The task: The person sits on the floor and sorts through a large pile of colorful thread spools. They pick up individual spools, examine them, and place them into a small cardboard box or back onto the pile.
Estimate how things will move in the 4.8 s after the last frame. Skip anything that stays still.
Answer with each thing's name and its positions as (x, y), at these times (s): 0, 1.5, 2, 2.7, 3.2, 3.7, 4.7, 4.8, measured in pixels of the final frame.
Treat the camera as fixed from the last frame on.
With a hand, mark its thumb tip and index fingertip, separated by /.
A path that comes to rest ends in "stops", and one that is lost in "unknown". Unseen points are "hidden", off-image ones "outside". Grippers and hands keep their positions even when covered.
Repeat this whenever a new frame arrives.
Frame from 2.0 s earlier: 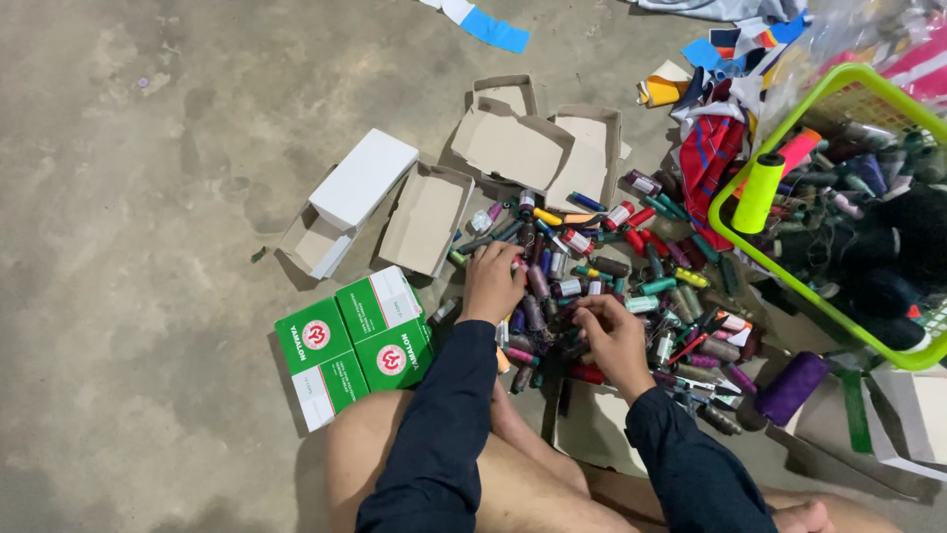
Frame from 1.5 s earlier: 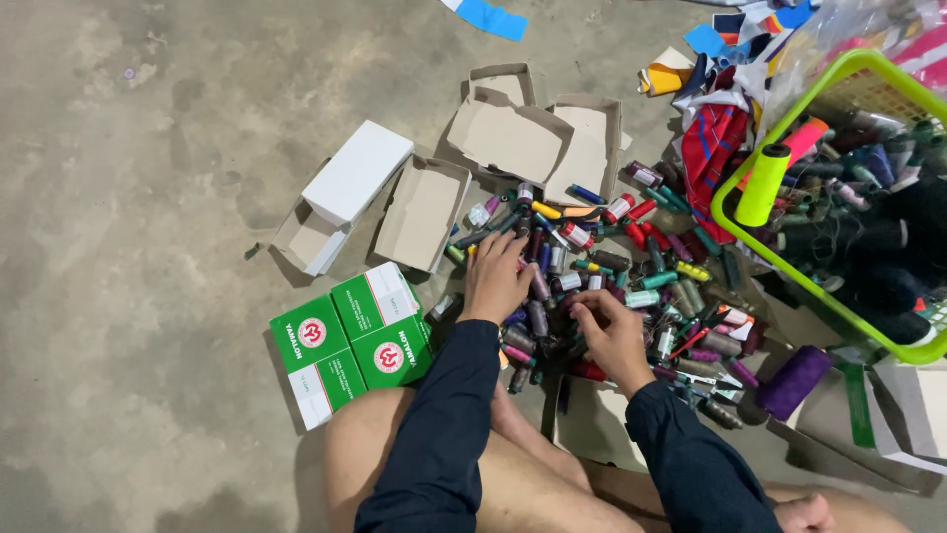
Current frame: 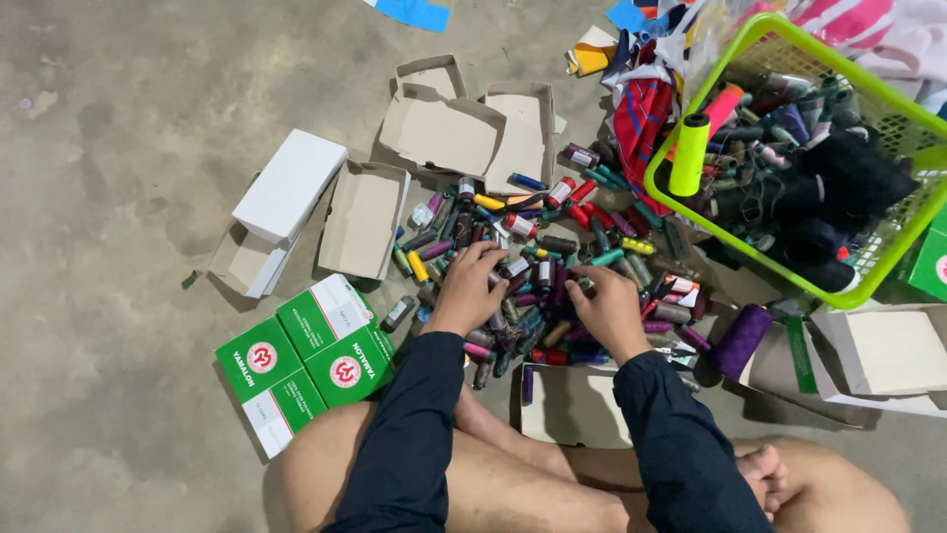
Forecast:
left hand: (504, 282)/(506, 256) (514, 280)/(525, 264) (520, 283)/(528, 259) (517, 281)/(524, 257) (517, 280)/(524, 259) (517, 282)/(525, 259) (525, 289)/(532, 279) (526, 291)/(532, 281)
right hand: (574, 282)/(573, 270) (572, 263)/(577, 251) (633, 271)/(653, 247) (635, 276)/(633, 265) (649, 269)/(647, 258) (590, 304)/(598, 295) (606, 286)/(601, 287) (600, 289)/(596, 287)

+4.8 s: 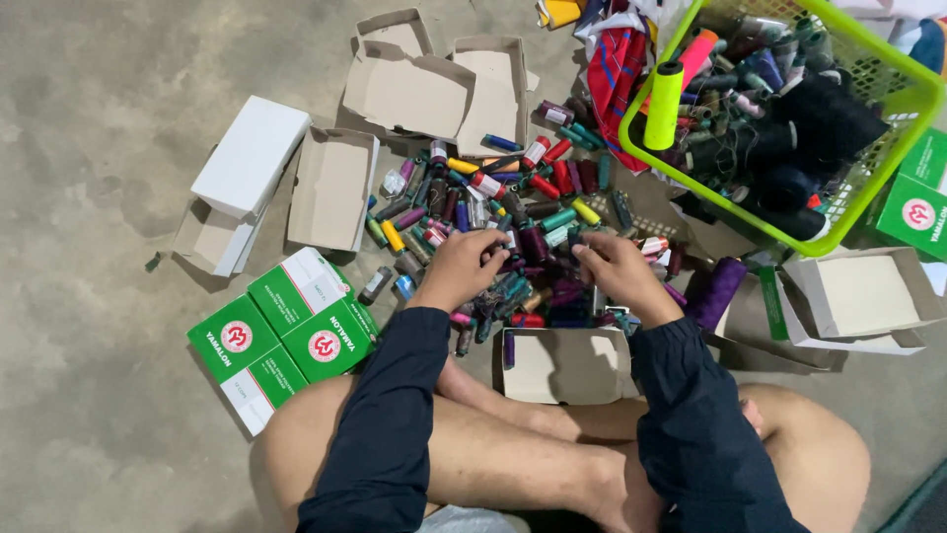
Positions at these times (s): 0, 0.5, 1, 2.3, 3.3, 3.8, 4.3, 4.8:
dark magenta thread spool: (533, 243) (533, 243) (533, 246) (555, 231) (570, 226) (664, 197) (552, 239) (615, 269)
left hand: (504, 255)/(510, 246) (501, 254)/(507, 244) (477, 216)/(477, 241) (495, 253)/(490, 251) (537, 262)/(545, 270) (462, 209)/(472, 214) (554, 267)/(553, 261) (500, 285)/(487, 231)
right hand: (578, 251)/(574, 249) (575, 271)/(579, 264) (536, 274)/(537, 262) (557, 244)/(564, 223) (582, 233)/(578, 227) (686, 200)/(666, 213) (558, 253)/(562, 236) (626, 286)/(632, 262)

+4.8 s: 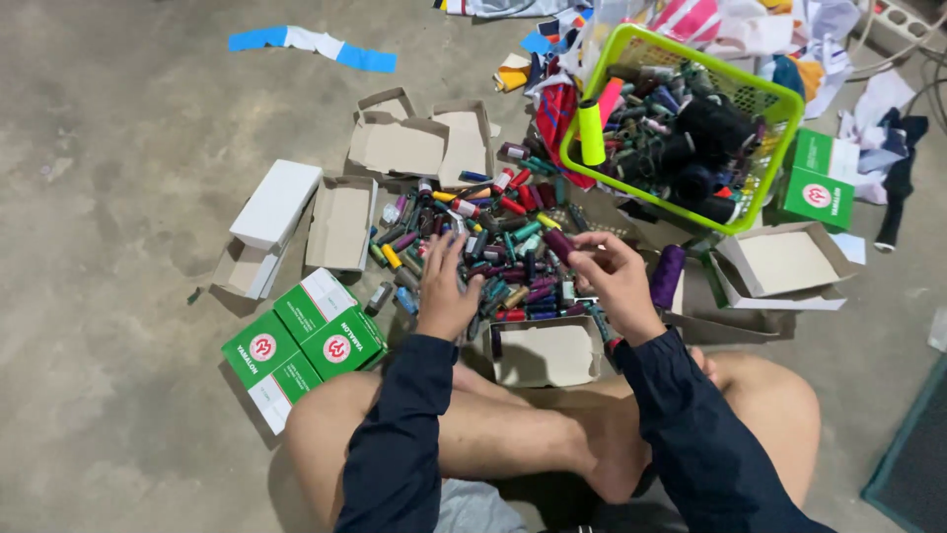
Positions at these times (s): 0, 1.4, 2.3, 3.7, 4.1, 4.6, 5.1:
dark magenta thread spool: (561, 246) (505, 271) (534, 306) (533, 307) stops
left hand: (479, 277)/(464, 234) (502, 284)/(497, 262) (530, 302)/(533, 290) (531, 300)/(530, 292) (528, 295)/(531, 290) (522, 285)/(519, 278) (525, 287)/(525, 279)
right hand: (571, 257)/(574, 240) (548, 273)/(556, 219) (534, 320)/(529, 290) (531, 320)/(527, 289) (533, 320)/(531, 286) (539, 316)/(544, 278) (624, 333)/(625, 332)

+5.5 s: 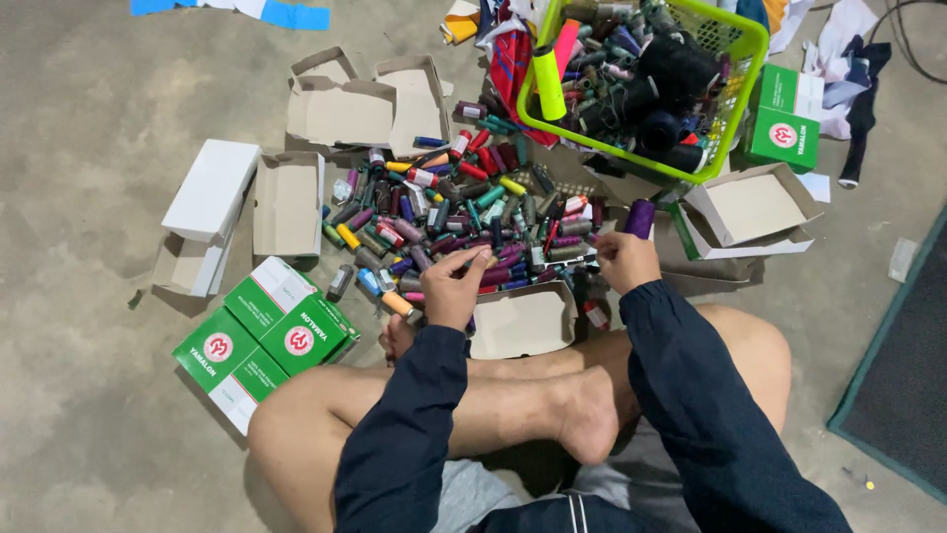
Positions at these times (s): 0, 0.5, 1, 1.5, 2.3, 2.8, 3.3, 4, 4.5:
red-handled thread snips: (550, 237) (550, 237) (550, 237) (552, 222) (564, 223) (566, 222) (572, 218) (538, 266) (528, 272)
left hand: (487, 254)/(487, 245) (484, 253)/(485, 244) (488, 254)/(487, 246) (491, 257)/(491, 248) (490, 256)/(491, 247) (491, 256)/(492, 246) (490, 255)/(493, 244) (467, 248)/(471, 239) (475, 249)/(479, 240)
right hand: (603, 256)/(596, 246) (572, 268)/(564, 259) (546, 248)/(538, 236) (546, 243)/(548, 240) (557, 238)/(572, 239) (563, 234)/(572, 237) (565, 233)/(562, 213) (538, 264)/(529, 258) (522, 281)/(521, 261)

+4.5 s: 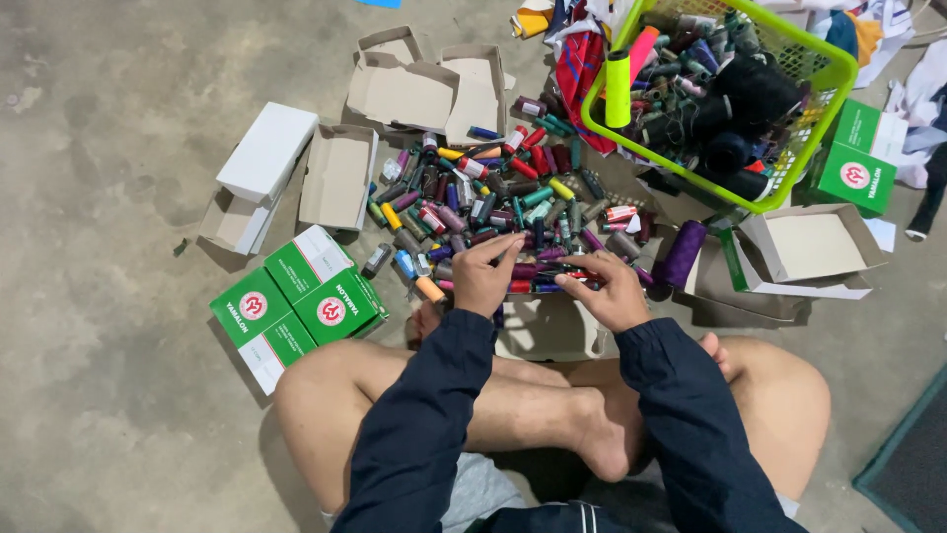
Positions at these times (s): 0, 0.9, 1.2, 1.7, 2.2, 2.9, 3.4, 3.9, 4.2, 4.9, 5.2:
dark magenta thread spool: (521, 271) (523, 272) (523, 273) (525, 274) (539, 280) (552, 276) (547, 286) (539, 285) (545, 273) (586, 242) (593, 242)
red-handled thread snips: (574, 272) (574, 272) (572, 272) (570, 273) (582, 259) (596, 256) (582, 266) (591, 264) (600, 258) (638, 239) (636, 233)
left hand: (520, 242)/(526, 233) (522, 243)/(527, 235) (524, 243)/(528, 234) (524, 243)/(528, 233) (532, 247)/(540, 241) (550, 259)/(554, 251) (539, 254)/(547, 252) (518, 245)/(526, 242) (522, 250)/(527, 249) (520, 245)/(521, 236) (506, 247)/(512, 222)
right hand: (561, 281)/(562, 261) (560, 281)/(567, 266) (561, 278)/(567, 265) (561, 281)/(566, 266) (557, 275)/(570, 272) (553, 283)/(581, 274) (536, 297)/(565, 284) (554, 290)/(586, 283) (559, 279)/(589, 279) (602, 251)/(622, 259) (599, 251)/(620, 255)

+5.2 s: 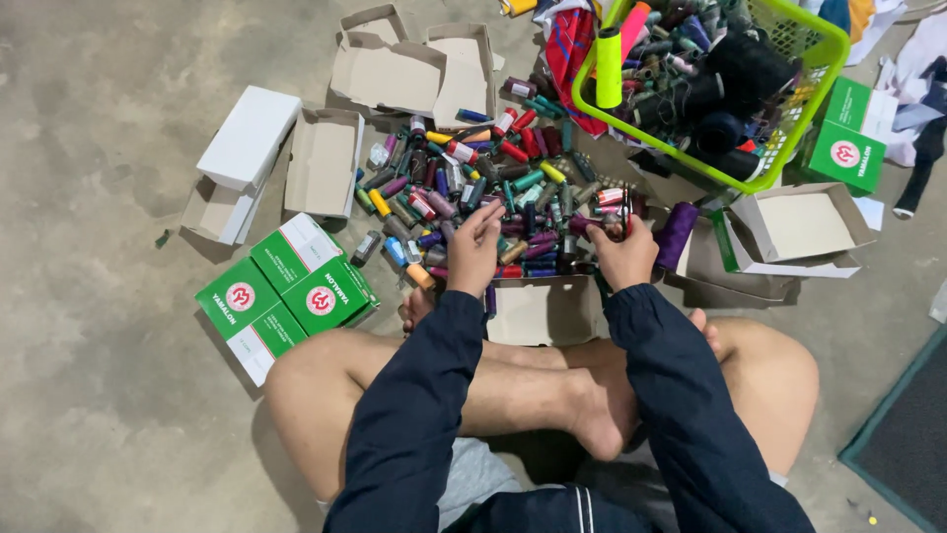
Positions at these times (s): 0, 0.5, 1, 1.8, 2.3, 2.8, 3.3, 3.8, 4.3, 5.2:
left hand: (496, 229)/(501, 204) (504, 216)/(503, 208) (492, 219)/(501, 221) (495, 228)/(502, 215) (517, 260)/(523, 245) (481, 290)/(486, 277) (506, 343)/(503, 323) (517, 311)/(520, 298) (491, 268)/(492, 266) (503, 267)/(491, 251)
right hand: (590, 232)/(611, 236) (595, 233)/(615, 235) (617, 224)/(630, 219) (601, 229)/(614, 212) (567, 273)/(573, 262) (552, 306)/(556, 301) (531, 360)/(522, 331) (566, 360)/(560, 352) (582, 284)/(592, 262) (581, 285)/(588, 266)

